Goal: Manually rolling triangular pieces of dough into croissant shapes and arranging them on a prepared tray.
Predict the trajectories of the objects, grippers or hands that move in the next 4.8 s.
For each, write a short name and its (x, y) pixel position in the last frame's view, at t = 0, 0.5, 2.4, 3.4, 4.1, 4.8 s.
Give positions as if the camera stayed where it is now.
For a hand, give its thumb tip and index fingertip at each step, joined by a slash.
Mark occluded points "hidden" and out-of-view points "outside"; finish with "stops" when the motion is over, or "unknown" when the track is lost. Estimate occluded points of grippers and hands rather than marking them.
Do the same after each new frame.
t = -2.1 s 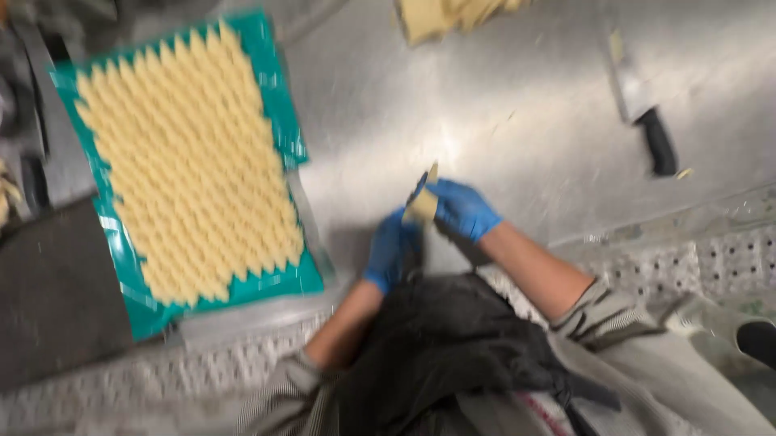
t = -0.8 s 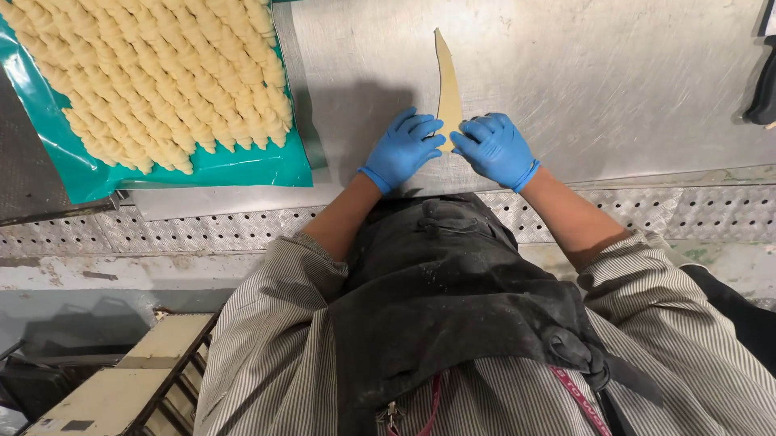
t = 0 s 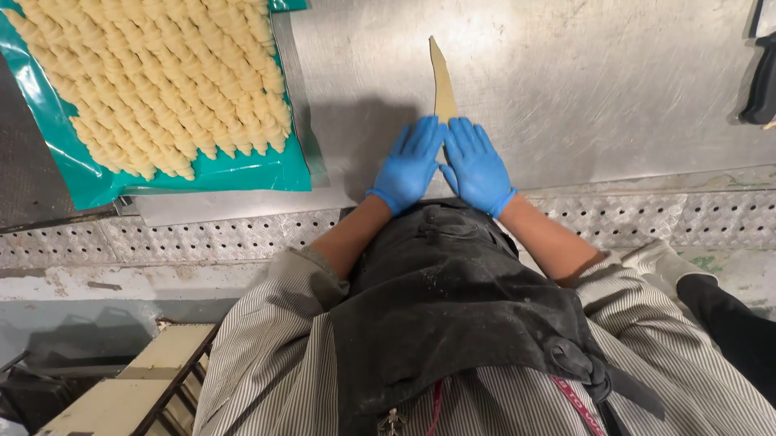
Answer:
dough triangle: (445, 99) (442, 95) (479, 119) (517, 137) (447, 125) (286, 133)
left hand: (437, 166)/(442, 127) (427, 137)/(418, 95) (426, 116)/(435, 101) (464, 140)/(474, 121) (404, 131)/(416, 113) (265, 128)/(225, 88)
right hand: (442, 167)/(448, 129) (435, 160)/(436, 119) (528, 150)/(499, 118) (533, 147)/(499, 106) (461, 128)/(432, 96) (289, 143)/(293, 123)

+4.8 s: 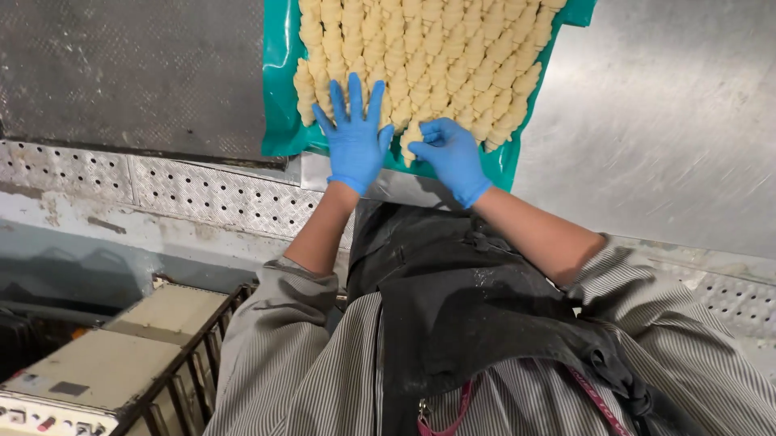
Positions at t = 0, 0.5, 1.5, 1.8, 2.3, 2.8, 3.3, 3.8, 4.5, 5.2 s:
dough triangle: hidden hidden hidden hidden (583, 43) (688, 142) (652, 169) (661, 165) (644, 142) (574, 165)
dough triangle: hidden hidden hidden hidden (561, 41) (643, 131) (616, 163) (570, 91) outside outside
dough triangle: hidden hidden hidden hidden (561, 41) (643, 131) (616, 163) (570, 91) outside outside
left hand: (392, 127)/(379, 82) (425, 149)/(436, 111) outside outside (584, 37)/(579, 31) unknown
right hand: (414, 147)/(420, 131) (440, 155)/(441, 137) (632, 213)/(625, 199) (647, 214)/(639, 201) (669, 139)/(682, 113) (689, 162)/(681, 131) (687, 183)/(664, 164) (682, 191)/(660, 186) (663, 182)/(636, 175) (595, 136)/(575, 137)

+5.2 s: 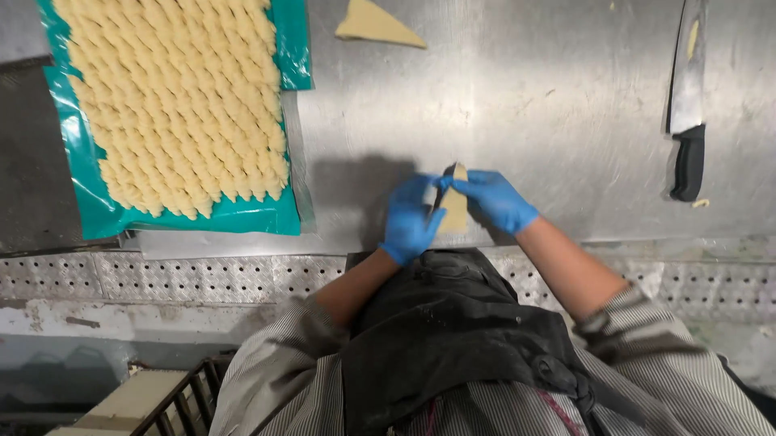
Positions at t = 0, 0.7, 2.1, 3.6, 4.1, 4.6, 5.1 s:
dough triangle: (453, 206) (453, 168) (456, 156) (357, 225) (309, 230) (280, 187) hidden
left hand: (439, 207)/(424, 183) (457, 244)/(468, 208) (413, 200)/(392, 166) (325, 228)/(332, 213) (288, 229)/(298, 212) (226, 173)/(194, 158) (295, 182)/(272, 146)
right hand: (458, 180)/(447, 182) (462, 157)/(467, 138) (446, 201)/(441, 173) (361, 228)/(351, 204) (312, 235)/(306, 214) (280, 198)/(284, 182) (298, 194)/(293, 180)

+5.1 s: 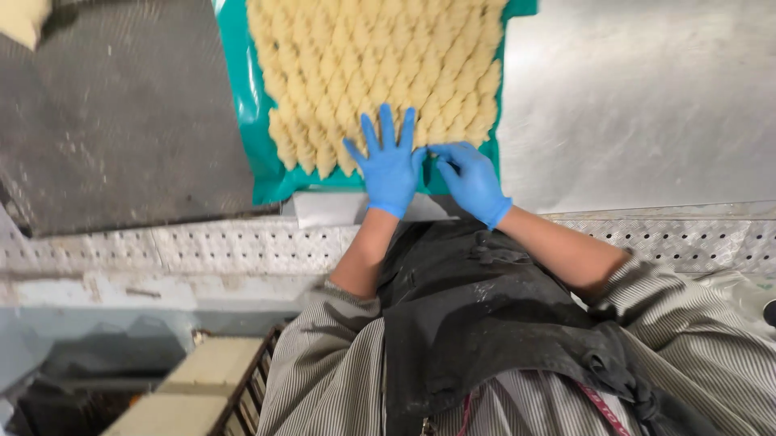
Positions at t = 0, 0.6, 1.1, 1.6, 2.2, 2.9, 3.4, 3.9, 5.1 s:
dough triangle: hidden outside (564, 5) (678, 122) (675, 145) (640, 158) (685, 132) (624, 156) (582, 136)
dough triangle: hidden outside (586, 2) (732, 121) (723, 144) (678, 157) (522, 64) (528, 55) (528, 55)
left hand: (425, 149)/(409, 109) outside (561, 11)/(546, 0) (670, 132)/(667, 111) (665, 152)/(667, 127) (614, 154)/(618, 144) (483, 72)/(481, 60) (608, 154)/(606, 155) (573, 225)/(583, 180)
right hand: (440, 161)/(436, 147) (614, 194)/(603, 183) (662, 171)/(653, 159) (680, 150)/(672, 134) (686, 150)/(663, 149) (664, 163)/(655, 152) (699, 155)/(692, 147) (656, 175)/(647, 165) (584, 109)/(574, 108)

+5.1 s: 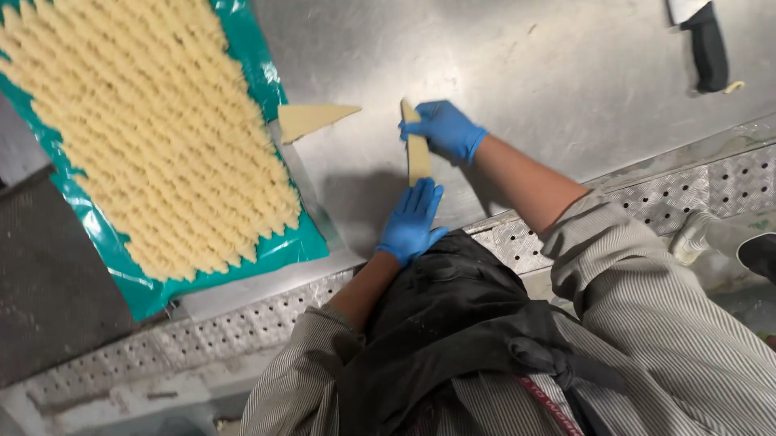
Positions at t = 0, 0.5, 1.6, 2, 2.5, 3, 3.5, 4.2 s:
dough triangle: (417, 151) (419, 146) (413, 149) (412, 147) (413, 149) (409, 142) (419, 194) (419, 199)
left hand: (446, 230)/(438, 188) (447, 228)/(440, 187) (414, 199)/(419, 190) (421, 215)/(414, 182) (409, 198)/(396, 165) (395, 193)/(380, 171) (387, 208)/(394, 192) (378, 217)/(383, 198)
right hand: (403, 131)/(400, 130) (407, 91)/(413, 82) (434, 201)/(422, 189) (425, 216)/(421, 184) (420, 206)/(414, 174) (410, 165)/(403, 144) (428, 187)/(410, 170) (432, 199)/(411, 178)

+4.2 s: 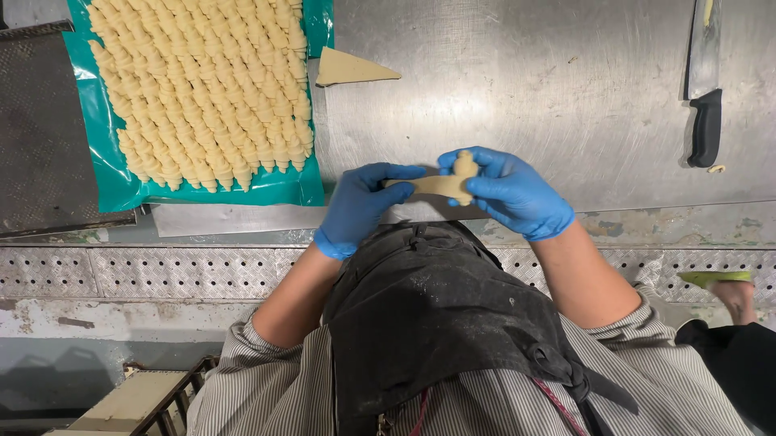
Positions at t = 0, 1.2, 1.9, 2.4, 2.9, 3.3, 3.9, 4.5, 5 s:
dough triangle: (452, 183) (457, 183) (345, 201) (284, 158) hidden hidden hidden hidden hidden
dough triangle: (350, 68) (350, 68) (350, 68) (350, 68) (350, 68) (394, 69) (416, 149) (402, 154) (401, 151)
left hand: (407, 189)/(416, 173) (426, 185)/(432, 173) (325, 193)/(318, 170) (269, 164)/(226, 123) (344, 105)/(350, 71) (361, 63)/(360, 64) (401, 182)/(407, 181) (425, 224)/(428, 181) (412, 215)/(416, 181)
right hand: (466, 186)/(448, 163) (466, 190)/(449, 164) (345, 204)/(331, 182) (280, 168)/(290, 152) (342, 180)/(345, 174) (446, 196)/(444, 192) (420, 141)/(408, 139) (403, 139)/(396, 138) (408, 121)/(410, 105)

